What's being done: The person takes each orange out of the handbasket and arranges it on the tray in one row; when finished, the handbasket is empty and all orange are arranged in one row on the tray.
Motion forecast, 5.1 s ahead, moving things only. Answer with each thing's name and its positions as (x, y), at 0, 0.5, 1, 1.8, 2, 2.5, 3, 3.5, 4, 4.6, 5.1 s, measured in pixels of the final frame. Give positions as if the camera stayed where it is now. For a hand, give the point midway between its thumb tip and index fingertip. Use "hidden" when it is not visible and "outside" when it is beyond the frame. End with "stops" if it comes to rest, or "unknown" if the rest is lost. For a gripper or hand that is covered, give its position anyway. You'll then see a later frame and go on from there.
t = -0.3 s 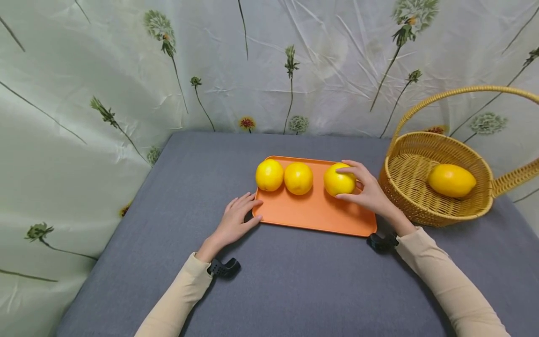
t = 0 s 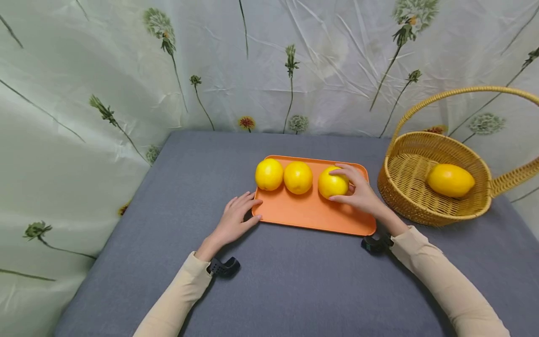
right hand: (329, 186) (327, 185) (327, 185) (327, 182) (327, 181) (327, 180) (328, 178) (340, 181) (375, 176) (422, 171) (443, 164)

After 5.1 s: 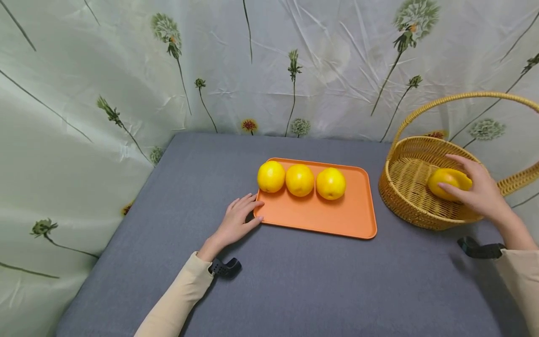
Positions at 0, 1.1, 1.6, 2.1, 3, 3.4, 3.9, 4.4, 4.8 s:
yellow orange: (449, 184) (446, 182) (446, 183) (445, 181) (446, 176) (445, 173) (439, 170) (409, 180) (388, 187)
right hand: (443, 168) (437, 180) (436, 184) (436, 182) (441, 173) (444, 169) (443, 167) (414, 176) (388, 184)

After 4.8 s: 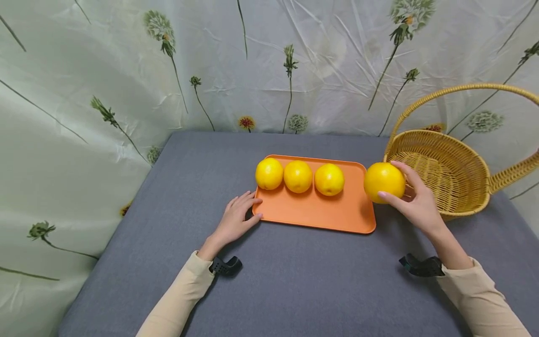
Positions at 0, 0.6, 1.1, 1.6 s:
yellow orange: (385, 183) (362, 188) (359, 184) hidden
right hand: (386, 179) (362, 181) (360, 175) unknown

